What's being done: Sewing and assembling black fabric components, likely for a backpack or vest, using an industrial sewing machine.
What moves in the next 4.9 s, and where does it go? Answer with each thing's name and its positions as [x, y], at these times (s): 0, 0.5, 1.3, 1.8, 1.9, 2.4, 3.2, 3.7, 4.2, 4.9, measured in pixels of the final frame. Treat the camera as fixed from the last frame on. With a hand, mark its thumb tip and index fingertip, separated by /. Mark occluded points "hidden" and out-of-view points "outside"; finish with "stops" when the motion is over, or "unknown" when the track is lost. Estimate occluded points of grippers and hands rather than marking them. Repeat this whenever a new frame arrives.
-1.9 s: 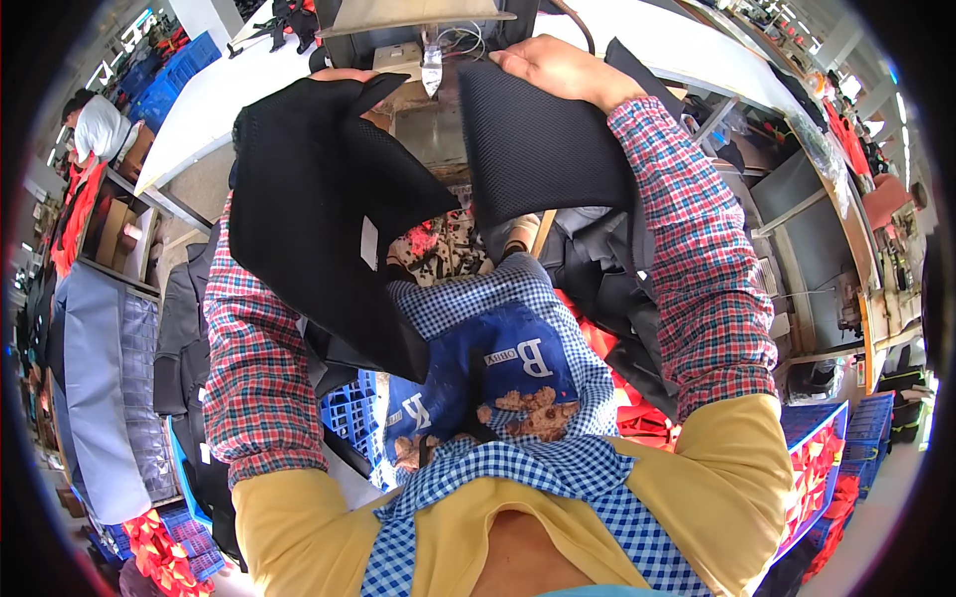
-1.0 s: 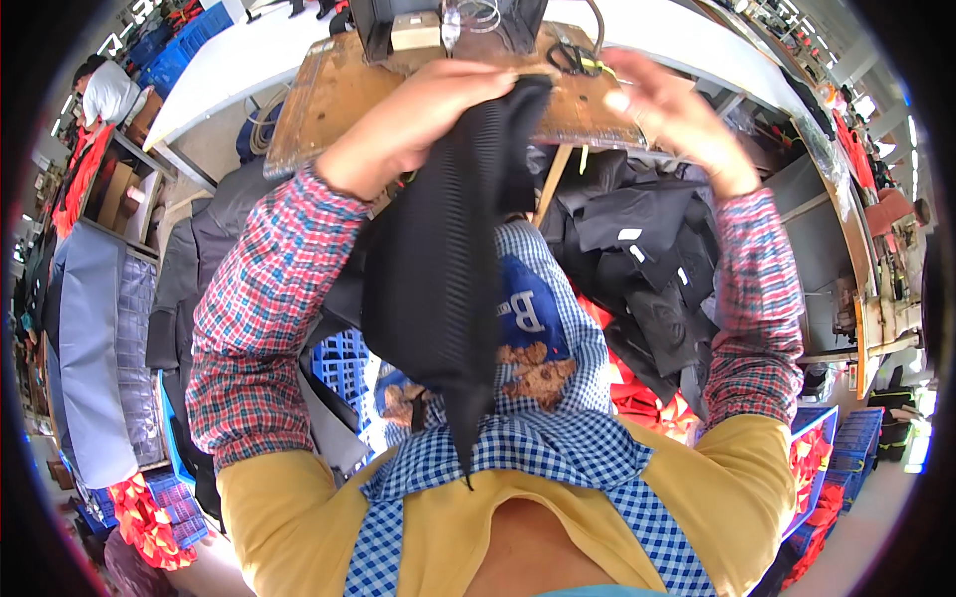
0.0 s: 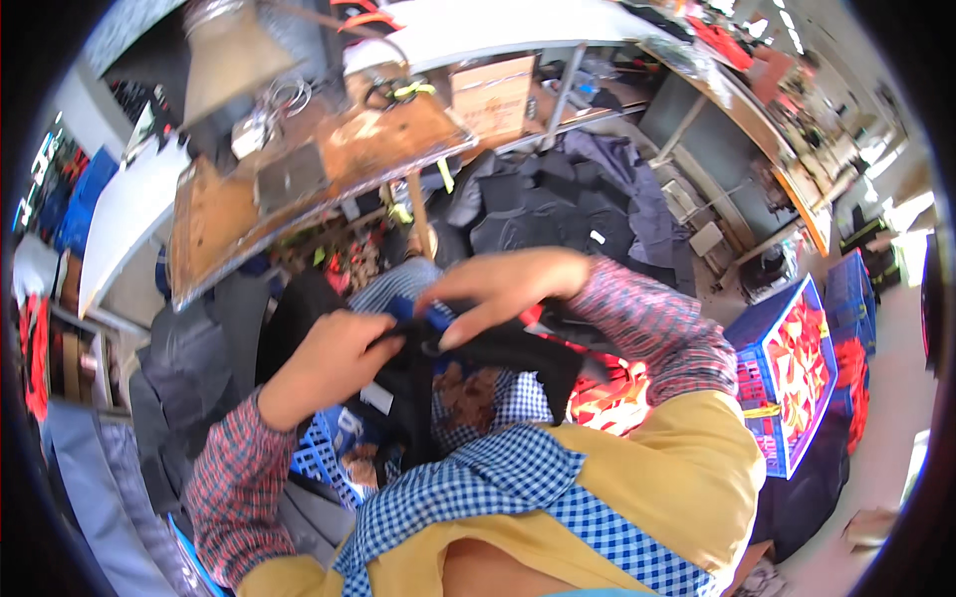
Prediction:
black mesh fabric panel: [515, 355] [527, 333] [386, 216] [375, 174] [375, 169] [368, 162] [368, 156] [374, 159] [499, 164] hidden
black mesh fabric panel: [366, 388] [357, 439] [232, 325] [241, 282] [242, 282] [243, 274] [240, 252] [208, 316] [230, 395] [542, 367]
left hand: [393, 347]/[385, 340] [368, 384]/[343, 399] [235, 202]/[216, 231] [241, 161]/[224, 187] [239, 159]/[225, 183] [235, 147]/[220, 174] [233, 140]/[219, 161] [182, 199]/[175, 227] [211, 296]/[205, 331] [418, 369]/[392, 314]
right hand: [456, 348]/[426, 314] [428, 313]/[457, 287] [309, 163]/[335, 161] [302, 131]/[321, 132] [300, 127]/[320, 128] [296, 118]/[317, 118] [299, 113]/[314, 111] [302, 109]/[322, 110] [450, 68]/[464, 56] [628, 253]/[610, 222]

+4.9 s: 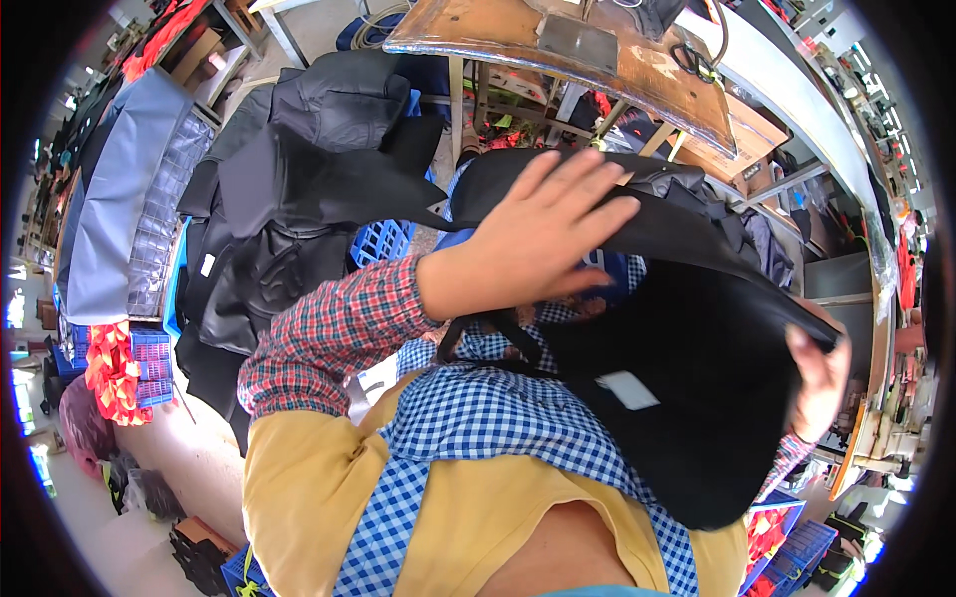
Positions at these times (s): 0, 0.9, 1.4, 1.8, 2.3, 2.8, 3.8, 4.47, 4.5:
black mesh fabric panel: [687, 358] [707, 308] [741, 209] [711, 224] [629, 303] [645, 211] [655, 104] stops
black mesh fabric panel: [321, 187] [417, 237] [504, 269] [512, 268] [481, 272] [439, 166] [495, 97] [505, 87] [505, 87]
left hand: [597, 272]/[634, 212] [548, 204]/[545, 199] [611, 264]/[615, 263] [599, 241]/[613, 248] [535, 236]/[548, 245] [543, 87]/[550, 95] [546, 1]/outside outside outside
right hand: [794, 338]/[795, 307] [758, 226]/[775, 187] [776, 277]/[798, 248] [637, 334]/[636, 305] [609, 230]/[626, 241] [652, 113]/[664, 136] [643, 17]/[654, 31] stops

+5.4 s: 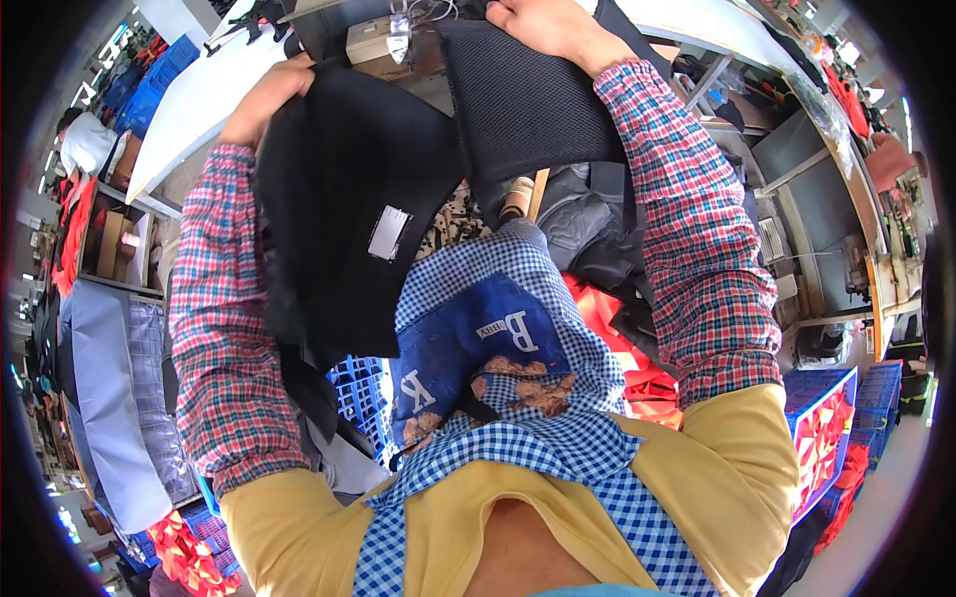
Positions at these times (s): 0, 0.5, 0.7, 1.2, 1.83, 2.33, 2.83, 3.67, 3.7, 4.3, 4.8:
black mesh fabric panel: [535, 101] [517, 115] [514, 117] [698, 168] hidden hidden hidden hidden hidden hidden hidden
black mesh fabric panel: [351, 201] [357, 213] [355, 215] [381, 209] [452, 311] [664, 320] [587, 322] [548, 157] [547, 152] [531, 113] [539, 110]
black mesh fabric panel: hidden hidden hidden hidden [304, 429] [507, 454] [425, 417] [344, 244] [344, 239] [352, 207] [347, 195]
left hand: [324, 92]/[310, 91] [317, 91]/[328, 85] [322, 96]/[334, 84] [346, 85]/[356, 78] [419, 279]/[424, 224] [501, 357]/[490, 328] [441, 320]/[430, 287] [377, 144]/[335, 106] [376, 140]/[334, 103] [368, 113]/[326, 81] [366, 106]/[327, 78]
right hand: [488, 10]/[512, 23] [466, 25]/[488, 35] [467, 25]/[489, 38] [708, 66]/[714, 72] [528, 213]/[523, 180] [690, 224]/[710, 152] [552, 247]/[571, 223] [464, 78]/[476, 80] [463, 75]/[473, 77] [449, 43]/[459, 50] [447, 35]/[464, 49]

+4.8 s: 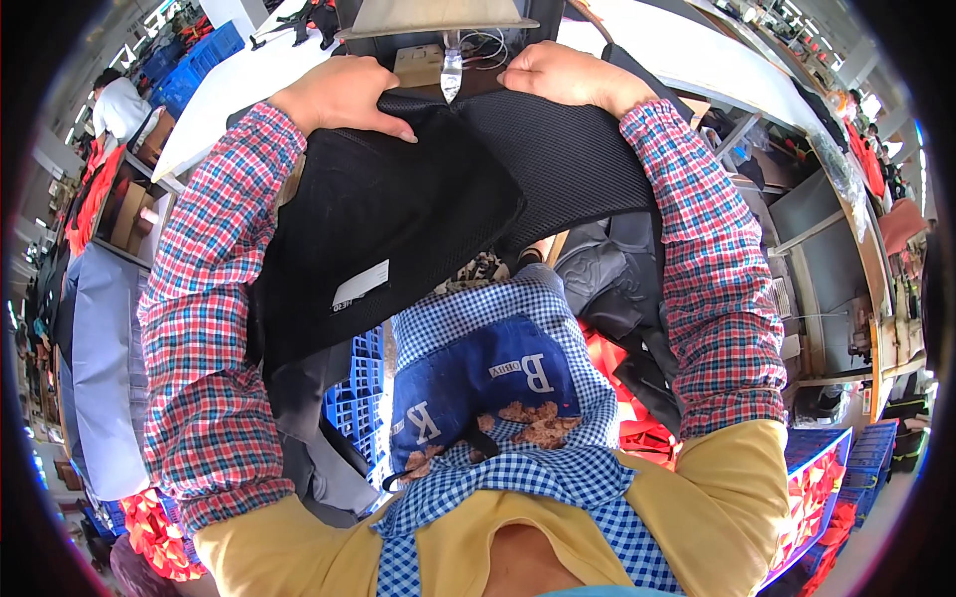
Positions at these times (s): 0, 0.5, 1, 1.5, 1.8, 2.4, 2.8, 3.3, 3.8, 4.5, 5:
black mesh fabric panel: [575, 161] [575, 157] [595, 155] [560, 159] [633, 177] hidden hidden hidden hidden hidden hidden
black mesh fabric panel: [381, 221] [387, 217] [312, 247] [395, 305] [422, 325] [613, 555] [713, 402] [634, 461] [580, 435] [582, 416] [558, 265]
black mesh fabric panel: hidden hidden hidden hidden hidden [365, 443] [487, 485] [463, 469] [420, 436] [371, 404] [322, 291]
left hand: [410, 134]/[373, 98] [413, 130]/[378, 95] [334, 139]/[304, 120] [330, 240]/[302, 230] [346, 263]/[327, 260] [412, 384]/[415, 324] [613, 465]/[566, 438] [536, 435]/[503, 392] [451, 378]/[430, 330] [411, 363]/[414, 329] [386, 160]/[365, 162]
right hand: [497, 74]/[511, 90] [501, 71]/[515, 89] [564, 65]/[573, 77] [523, 68]/[533, 71] [613, 83]/[621, 85] [691, 383]/[687, 346] [840, 315]/[870, 262] [617, 381]/[638, 361] [546, 328]/[564, 314] [548, 314]/[566, 301] [513, 145]/[540, 155]

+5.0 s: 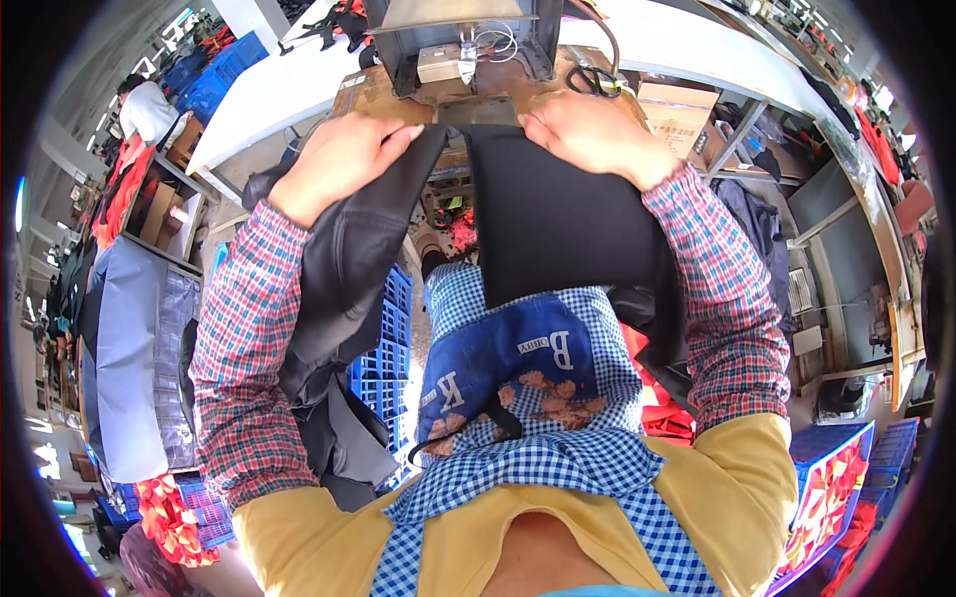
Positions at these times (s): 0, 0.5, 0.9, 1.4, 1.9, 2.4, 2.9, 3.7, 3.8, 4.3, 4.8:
black mesh fabric panel: [568, 216] [567, 158] [565, 145] [562, 138] [558, 147] [575, 141] [592, 158] hidden hidden hidden hidden
black mesh fabric panel: [356, 254] [370, 220] [370, 215] [371, 205] [367, 210] [351, 215] [356, 217] [678, 322] [734, 328] [631, 341] [647, 316]
black mesh fabric panel: hidden hidden hidden hidden hidden hidden hidden [445, 415] [461, 433] [483, 424] [488, 394]
left hand: [415, 137]/[397, 142] [429, 96]/[418, 102] [423, 85]/[412, 92] [425, 73]/[413, 82] [423, 72]/[406, 79] [398, 70]/[392, 86] [414, 70]/[400, 89] [507, 362]/[491, 317] [538, 405]/[525, 382] [590, 391]/[556, 373] [384, 407]/[378, 393]
right hand: [526, 123]/[551, 134] [518, 88]/[535, 95] [517, 76]/[531, 87] [518, 66]/[534, 85] [515, 66]/[530, 78] [535, 58]/[547, 72] [560, 72]/[565, 76] [753, 291]/[753, 250] [832, 278]/[832, 228] [655, 342]/[650, 278] [571, 318]/[581, 307]

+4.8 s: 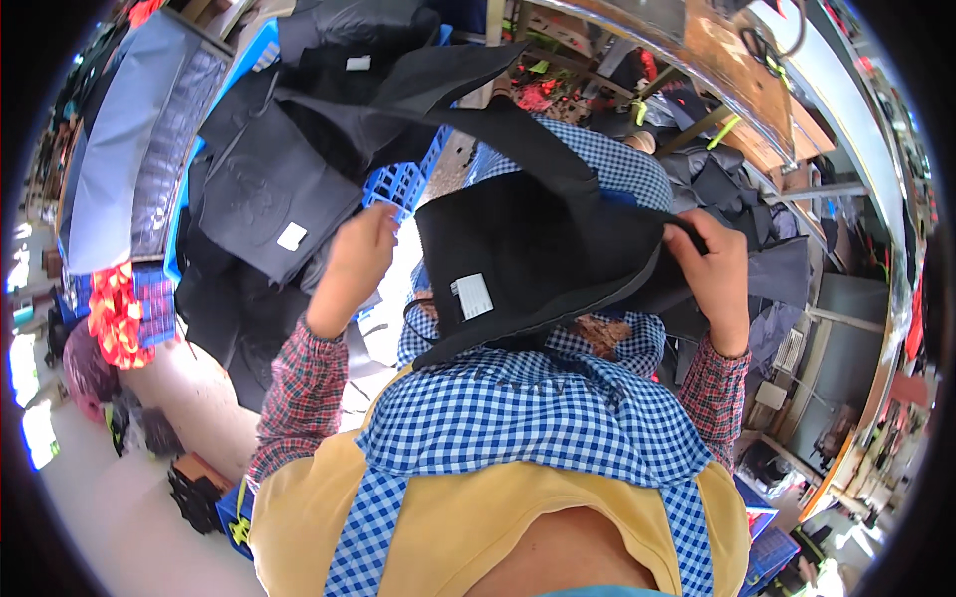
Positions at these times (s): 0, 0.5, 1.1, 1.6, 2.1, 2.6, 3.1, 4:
black mesh fabric panel: [732, 276] [743, 254] [734, 246] [708, 289] [699, 162] [698, 104] [702, 80] [713, 79]
black mesh fabric panel: [530, 261] [532, 252] [531, 247] [539, 260] [480, 87] [532, 47] [568, 27] [554, 32]
left hand: [395, 228]/[394, 210] [362, 198]/[336, 169] [383, 206]/[373, 196] [655, 249]/[656, 199] [619, 21]/[620, 23] outside outside outside
right hand: [661, 231]/[673, 226] [655, 218]/[672, 213] [664, 208]/[677, 202] [688, 197]/[714, 198] [707, 50]/[716, 74] outside/[703, 12] outside outside

